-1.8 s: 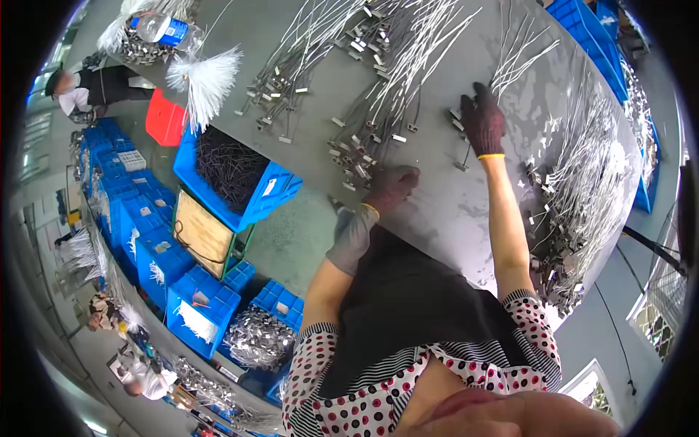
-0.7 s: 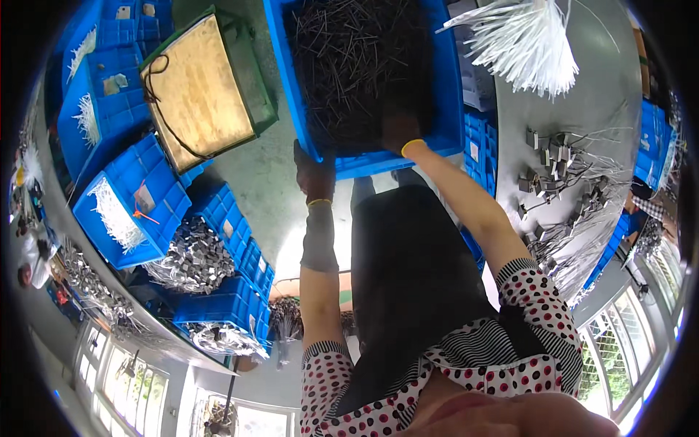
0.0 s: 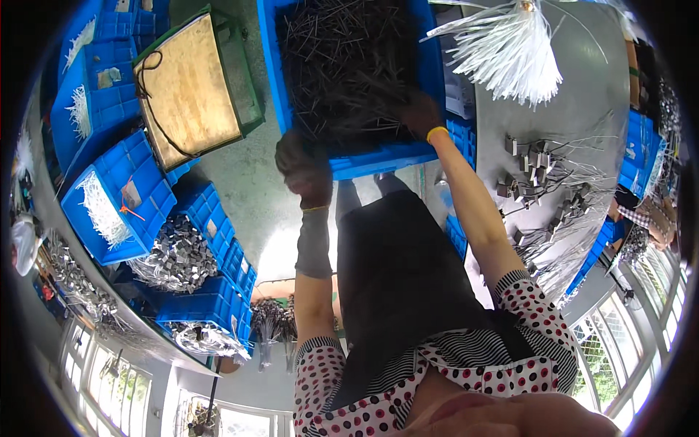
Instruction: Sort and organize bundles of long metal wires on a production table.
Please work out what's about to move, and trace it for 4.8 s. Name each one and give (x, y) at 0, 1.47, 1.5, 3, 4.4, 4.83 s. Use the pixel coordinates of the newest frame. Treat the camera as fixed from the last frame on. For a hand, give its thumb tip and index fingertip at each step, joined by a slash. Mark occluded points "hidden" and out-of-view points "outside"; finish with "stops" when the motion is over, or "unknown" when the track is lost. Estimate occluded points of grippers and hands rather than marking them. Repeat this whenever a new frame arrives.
bundle of short black sleeves: (380, 96) hidden hidden (326, 90) (330, 109) (311, 112)
left hand: (315, 144)/(291, 128) (381, 119)/(375, 111) (384, 119)/(377, 112) (351, 98)/(351, 100) (347, 108)/(348, 99) (327, 105)/(328, 100)
right hand: (390, 105)/(396, 95) (375, 97)/(368, 81) (381, 97)/(375, 81) (357, 139)/(355, 117) (354, 135)/(346, 116) (388, 126)/(387, 117)

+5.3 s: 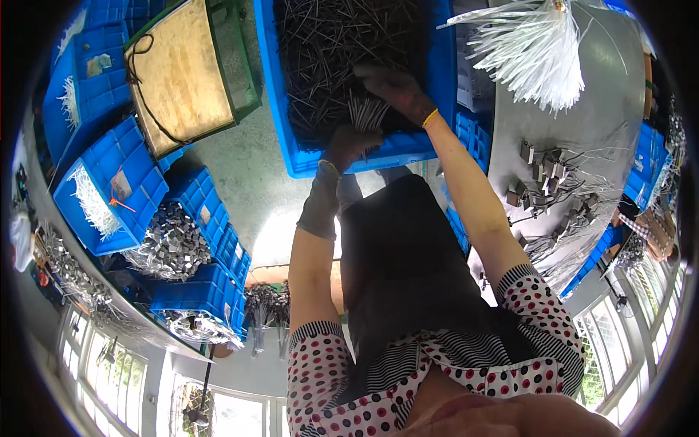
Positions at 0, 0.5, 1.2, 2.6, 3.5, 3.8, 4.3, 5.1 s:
bundle of short black sleeves: (366, 116) (367, 121) hidden (476, 303) (506, 312) (509, 311) (500, 308) (511, 292)
white wire with metal end block: hidden hidden hidden hidden (459, 341) (461, 341) (480, 328) (553, 284)
left hand: (378, 146)/(378, 140) (380, 141)/(377, 139) (434, 192)/(442, 184) (461, 315)/(459, 309) (497, 319)/(494, 317) (503, 317)/(501, 315) (490, 316)/(487, 313) (498, 299)/(497, 294)
right hand: (370, 84)/(363, 71) (354, 97)/(346, 89) (481, 186)/(477, 154) (478, 308)/(477, 308) (368, 332)/(360, 328) (373, 336)/(364, 333) (418, 328)/(413, 321) (486, 308)/(483, 306)

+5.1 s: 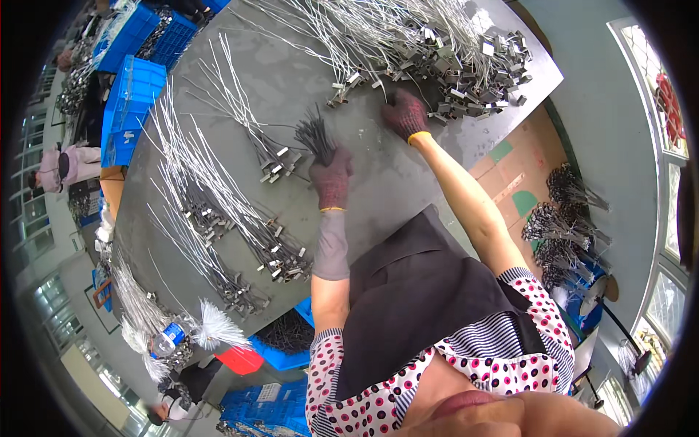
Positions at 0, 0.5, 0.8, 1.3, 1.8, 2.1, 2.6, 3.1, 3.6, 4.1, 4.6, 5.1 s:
bundle of short black sleeves: (318, 138) (381, 129) (354, 124) (354, 141) (351, 145) (355, 143) (312, 141) (370, 129) (386, 122) (349, 132) (337, 146) (367, 146)
white wire with metal end block: hidden (421, 164) (435, 188) (438, 192) (346, 115) (335, 108) (283, 106) stops
white wire with metal end block: hidden hidden hidden hidden hidden hidden hidden (416, 96) (452, 190) (437, 183) (434, 187) (403, 165)
left hand: (339, 147)/(339, 151) (402, 131)/(406, 130) (376, 119)/(381, 118) (380, 133)/(383, 131) (382, 145)/(383, 140) (375, 145)/(375, 145) (327, 149)/(322, 153) (397, 139)/(396, 139) (407, 123)/(414, 122) (370, 123)/(375, 124) (357, 138)/(360, 138) (393, 150)/(392, 148)
right hand: (385, 107)/(392, 100) (462, 227)/(458, 233) (479, 260)/(480, 266) (485, 243)/(485, 250) (407, 151)/(402, 149) (387, 135)/(376, 144) (397, 97)/(413, 84) (438, 156)/(437, 154) (482, 272)/(478, 270) (491, 267)/(488, 265) (496, 256)/(494, 254) (463, 218)/(461, 221)

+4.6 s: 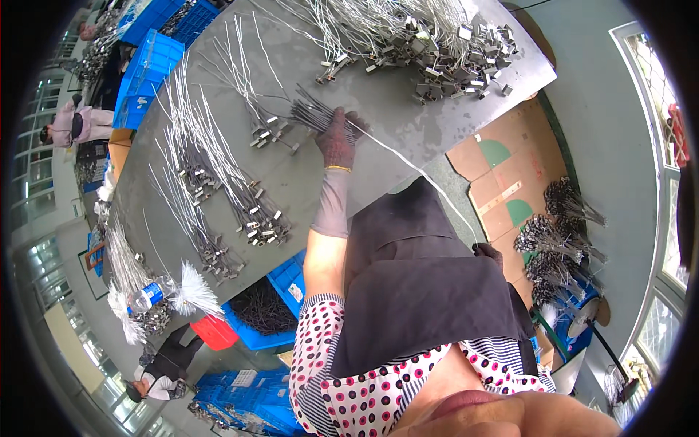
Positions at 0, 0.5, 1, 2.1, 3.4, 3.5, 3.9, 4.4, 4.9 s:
bundle of short black sleeves: (321, 117) (348, 118) (341, 111) (353, 182) (327, 102) (319, 101) (318, 112) (301, 114) (318, 104)
white wire with metal end block: (413, 166) (382, 139) (316, 96) hidden hidden hidden hidden hidden hidden
white wire with metal end block: hidden hidden hidden hidden (403, 161) (398, 157) (383, 153) (335, 128) (287, 79)
left hand: (340, 111)/(344, 112) (372, 123)/(372, 122) (370, 113)/(374, 112) (367, 203)/(374, 196) (345, 95)/(353, 98) (337, 94)/(345, 96) (338, 109)/(341, 108) (323, 114)/(329, 113) (332, 116)/(335, 123)
right hand: (476, 249)/(475, 248) (440, 199)/(439, 204) (372, 101)/(371, 101) (382, 75)/(388, 70) (465, 248)/(464, 252) (467, 251)/(467, 256) (456, 219)/(456, 224) (406, 167)/(408, 164) (362, 88)/(376, 78)

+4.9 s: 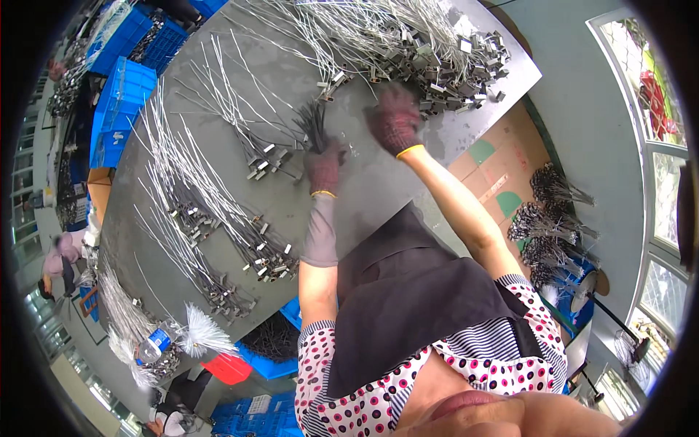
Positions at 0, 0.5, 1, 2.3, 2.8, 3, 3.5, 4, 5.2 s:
bundle of short black sleeves: (315, 128) (345, 127) (372, 134) (302, 151) (320, 140) (314, 130) (290, 137) (363, 120) (279, 156)
white wire with metal end block: hidden hidden (391, 113) (356, 158) (296, 117) (284, 105) (276, 100) hidden hidden
white wire with metal end block: hidden hidden hidden hidden hidden hidden hidden (411, 156) (357, 171)
left hand: (332, 139)/(334, 146) (365, 144)/(365, 142) (395, 145)/(395, 143) (318, 141)/(322, 135) (344, 138)/(345, 140) (337, 130)/(341, 137) (314, 142)/(315, 143) (389, 126)/(392, 122) (297, 143)/(302, 141)
right hand: (363, 108)/(375, 95) (405, 106)/(407, 97) (443, 184)/(441, 181) (447, 213)/(448, 220) (369, 134)/(368, 132) (336, 121)/(344, 114) (376, 118)/(383, 117) (463, 232)/(461, 236) (467, 223)/(467, 227)

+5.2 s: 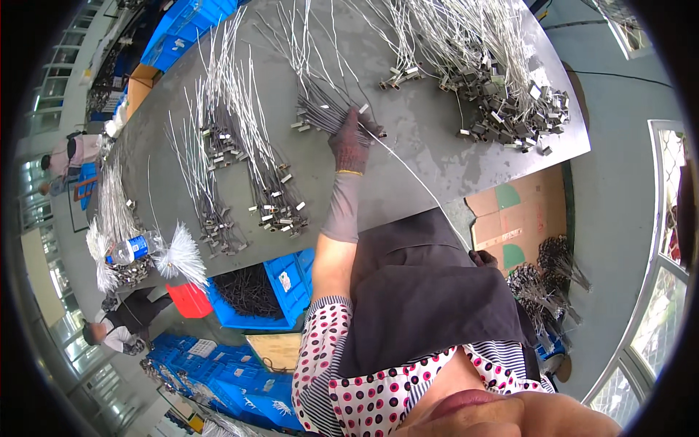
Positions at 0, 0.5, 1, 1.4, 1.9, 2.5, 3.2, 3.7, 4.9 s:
bundle of short black sleeves: (331, 118) (388, 120) (359, 113) (362, 105) (438, 131) (432, 138) (378, 114) (413, 132) (426, 118)
white wire with metal end block: (398, 160) (364, 80) (332, 55) (332, 55) (332, 55) hidden hidden hidden hidden
white wire with metal end block: hidden hidden hidden hidden (460, 157) (459, 193) (443, 181) (397, 92) hidden
left hand: (353, 113)/(357, 114) (409, 133)/(409, 131) (368, 131)/(363, 139) (380, 119)/(382, 124) (452, 143)/(454, 152) (445, 151)/(448, 157) (402, 111)/(406, 115) (433, 148)/(435, 147) (442, 132)/(445, 137)
right hand: (472, 252)/(470, 256) (406, 126)/(407, 113) (450, 100)/(462, 96) (460, 120)/(463, 118) (468, 220)/(463, 220) (484, 266)/(477, 275) (482, 272)/(480, 282) (455, 158)/(444, 161) (466, 231)/(459, 235)

